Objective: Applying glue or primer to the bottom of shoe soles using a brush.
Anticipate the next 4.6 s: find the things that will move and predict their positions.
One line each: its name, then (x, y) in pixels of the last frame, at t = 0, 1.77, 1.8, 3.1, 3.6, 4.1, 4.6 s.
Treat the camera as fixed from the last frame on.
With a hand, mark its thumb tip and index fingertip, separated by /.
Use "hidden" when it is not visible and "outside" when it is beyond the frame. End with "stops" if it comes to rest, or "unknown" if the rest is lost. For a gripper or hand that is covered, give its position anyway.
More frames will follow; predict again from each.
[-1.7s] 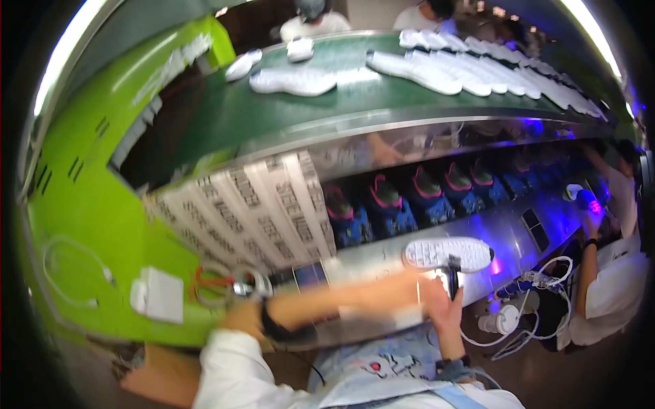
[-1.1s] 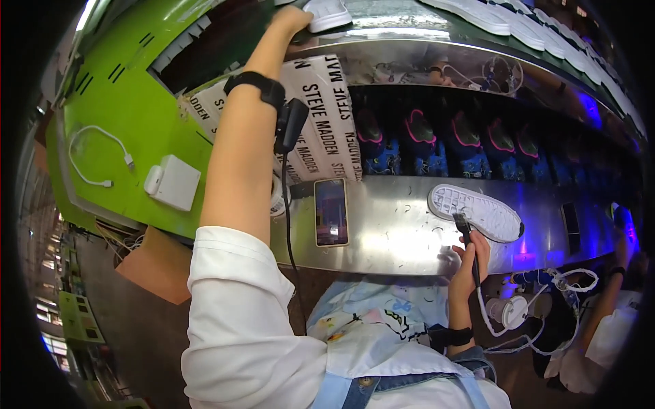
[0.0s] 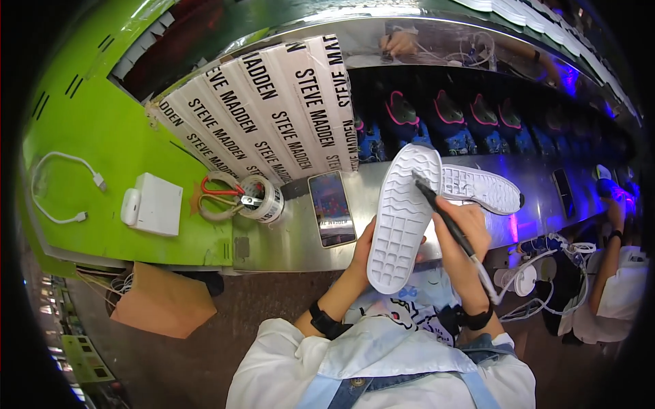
black glue brush with tube: (444, 215) (458, 253) (448, 261) (421, 276) (438, 279) (496, 258) (496, 223)
white shoe sole: (403, 218) (424, 219) (420, 214) (415, 196) (442, 238) (423, 235) (178, 44)
left hand: (377, 217)/(410, 216) (397, 208)/(431, 207) (396, 208)/(435, 206) (386, 186)/(427, 193) (431, 241)/(444, 223) (432, 218)/(435, 234) outside
right hand: (428, 234)/(430, 216) (446, 273)/(443, 257) (438, 273)/(435, 255) (413, 274)/(405, 275) (426, 283)/(424, 282) (483, 254)/(479, 258) (486, 232)/(494, 214)

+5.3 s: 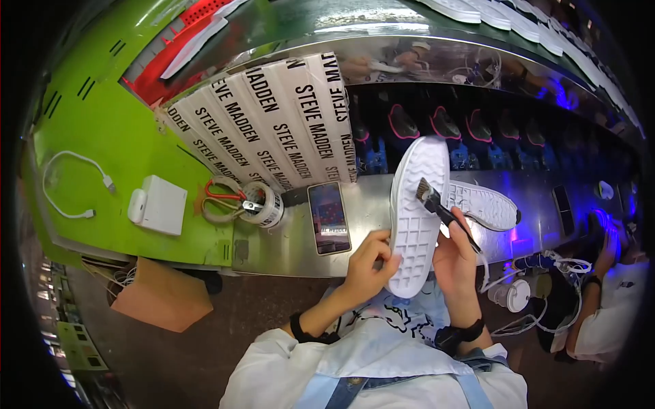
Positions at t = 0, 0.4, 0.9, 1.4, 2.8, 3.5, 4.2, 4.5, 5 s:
black glue brush with tube: (444, 213) (446, 228) (434, 225) (450, 227) (413, 297) (399, 276) (397, 286) (412, 290) (432, 282)
white shoe sole: (418, 216) (418, 233) (404, 230) (420, 232) (418, 272) (395, 229) (405, 213) (428, 243) (417, 250)
left hand: (391, 253)/(386, 254) (334, 242)/(336, 232) (375, 239)/(390, 232) (336, 245)/(337, 241) (418, 256)/(422, 269) (380, 226)/(415, 219) (381, 210)/(421, 216) (408, 226)/(435, 240) (424, 232)/(431, 243)
right hand: (456, 228)/(451, 208) (455, 237)/(450, 222) (447, 235)/(441, 217) (461, 236)/(455, 220) (408, 308)/(397, 298) (398, 269)/(394, 256) (396, 285)/(390, 284) (396, 292)/(393, 287) (431, 288)/(426, 287)

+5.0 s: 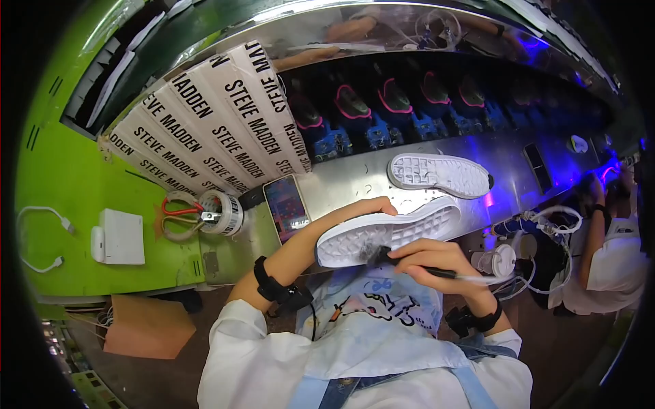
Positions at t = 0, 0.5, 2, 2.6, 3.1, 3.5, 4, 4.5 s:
black glue brush with tube: (411, 265) (483, 225) (384, 267) (395, 284) (426, 216) (376, 261) (380, 273) (405, 275)
white shoe sole: (389, 234) (168, 45) (117, 78) stops
white shoe sole: hidden outside (368, 201) (377, 261) (379, 212) (368, 199) (376, 187) (405, 232)
left hand: (394, 213)/(404, 222) (243, 75)/(268, 65) (339, 198)/(379, 198) (393, 240)/(394, 254) (360, 208)/(400, 204) (342, 199)/(386, 191) (345, 189)/(391, 190) (391, 223)/(404, 222)
right hand: (411, 271)/(406, 271) (492, 236)/(478, 231) (374, 283)/(364, 271) (393, 298)/(379, 292) (415, 224)/(413, 207) (374, 263)/(368, 253) (378, 268)/(369, 268) (394, 276)/(388, 274)

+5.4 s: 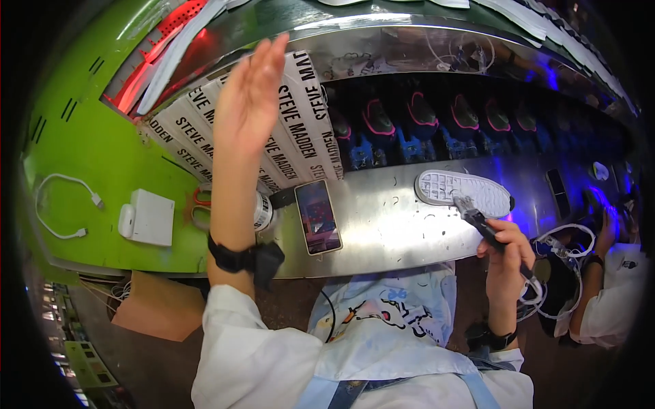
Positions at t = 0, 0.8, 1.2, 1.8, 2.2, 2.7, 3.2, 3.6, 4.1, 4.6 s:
black glue brush with tube: (488, 232) (495, 233) (402, 269) (394, 283) (431, 293) (383, 272) (400, 268) (412, 285) (442, 275) (475, 245)
white shoe sole: hidden (302, 98) (400, 233) (421, 236) (384, 264) (374, 215) (396, 197) (428, 227) (411, 237) (310, 105)
left hand: (242, 50)/(263, 34) (265, 75)/(295, 67) (363, 230)/(396, 226) (396, 223)/(417, 235) (395, 240)/(400, 253) (348, 219)/(386, 206) (364, 196)/(410, 198) (403, 210)/(423, 226) (419, 221)/(426, 229) (312, 120)/(341, 96)
right hand: (510, 249)/(496, 239) (502, 253)/(502, 232) (409, 269)/(406, 258) (391, 300)/(379, 290) (426, 298)/(416, 287) (383, 266)/(379, 252) (389, 279)/(382, 274) (399, 288)/(393, 283) (431, 279)/(427, 276) (491, 257)/(476, 256)

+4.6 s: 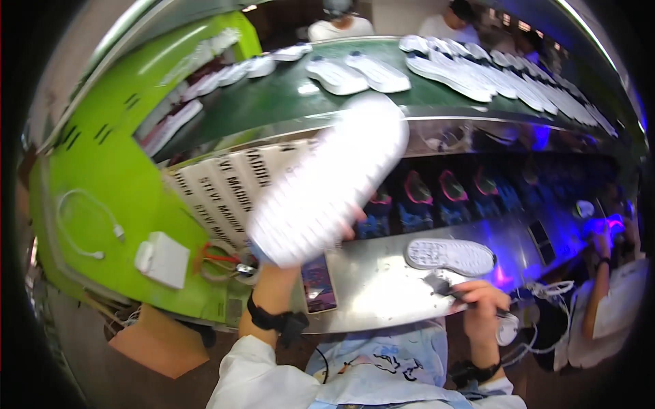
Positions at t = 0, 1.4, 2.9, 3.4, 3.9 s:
black glue brush with tube: (458, 293) (429, 273) (421, 306) (395, 330) (439, 316)
white shoe sole: (336, 77) (399, 290) (390, 280) (405, 283) (402, 297)
left hand: (329, 195)/(351, 176) (312, 301)/(310, 289) (358, 287)/(386, 282) (381, 276)/(407, 285) (372, 277)/(402, 284)
right hand: (472, 301)/(460, 303) (437, 280)/(432, 266) (404, 314)/(402, 300) (389, 344)/(381, 333) (425, 331)/(420, 318)

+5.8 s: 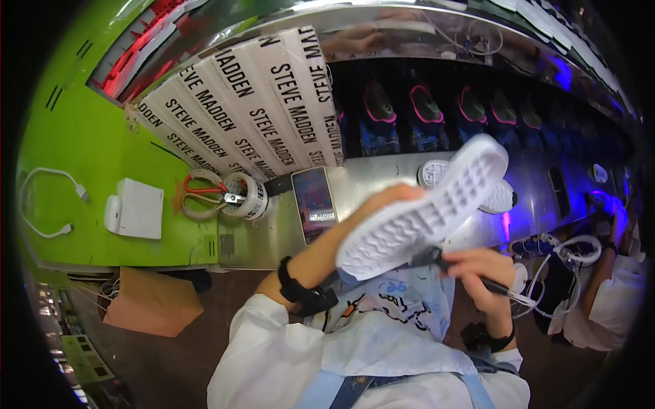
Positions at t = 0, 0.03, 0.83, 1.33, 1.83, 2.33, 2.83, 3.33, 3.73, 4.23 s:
black glue brush with tube: (473, 274) (471, 274) (491, 238) (487, 220) (495, 223) (404, 268) (397, 288) (437, 292) (402, 269) (400, 283)
white shoe sole: (425, 213) (420, 189) (154, 49) stops
white shoe sole: hidden hidden hidden hidden (260, 19) (407, 220) (413, 210) (388, 260) (384, 226) (393, 200)
left hand: (405, 185)/(428, 199) (396, 165)/(425, 177) (303, 229)/(306, 223) outside (226, 6)/(241, 1) (370, 215)/(404, 218) (382, 203)/(414, 213) (396, 238)/(407, 253) (367, 221)/(401, 213) (375, 188)/(415, 192)
right hand: (484, 270)/(474, 267) (485, 277)/(470, 275) (525, 234)/(503, 235) (487, 234)/(490, 211) (502, 237)/(500, 218) (402, 275)/(399, 264) (396, 297)/(384, 286) (430, 302)/(421, 294) (398, 262)/(389, 253) (390, 285)/(383, 283)

